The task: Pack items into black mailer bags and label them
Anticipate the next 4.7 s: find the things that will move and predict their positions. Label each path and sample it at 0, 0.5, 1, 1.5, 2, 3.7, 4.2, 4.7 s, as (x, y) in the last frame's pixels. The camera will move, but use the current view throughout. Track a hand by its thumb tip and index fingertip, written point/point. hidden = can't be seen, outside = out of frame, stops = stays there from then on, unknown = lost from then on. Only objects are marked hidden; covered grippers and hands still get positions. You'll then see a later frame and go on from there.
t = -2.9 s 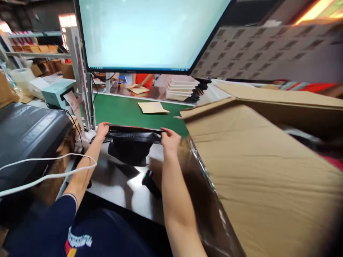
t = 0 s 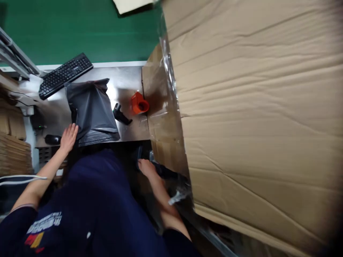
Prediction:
black mailer bag: (92, 113) (92, 114) (95, 124) (92, 123) (94, 125) stops
left hand: (74, 136)/(78, 127) (75, 133)/(82, 126) (76, 140)/(76, 143) (67, 125)/(72, 129) (68, 129)/(67, 129) outside outside outside
right hand: (139, 161)/(138, 160) (117, 127)/(107, 123) (116, 134)/(117, 139) (119, 122)/(118, 124) (118, 124)/(120, 124) unknown

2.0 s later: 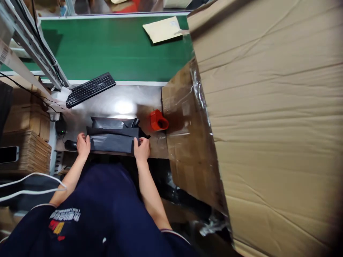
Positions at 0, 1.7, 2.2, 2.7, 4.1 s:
black mailer bag: (113, 136) (118, 138) (118, 138) (118, 138) (110, 128)
white shipping label: hidden hidden outside (21, 54) (110, 134)
left hand: (87, 137)/(85, 136) outside outside (47, 72)/(49, 73) (103, 137)/(101, 128)

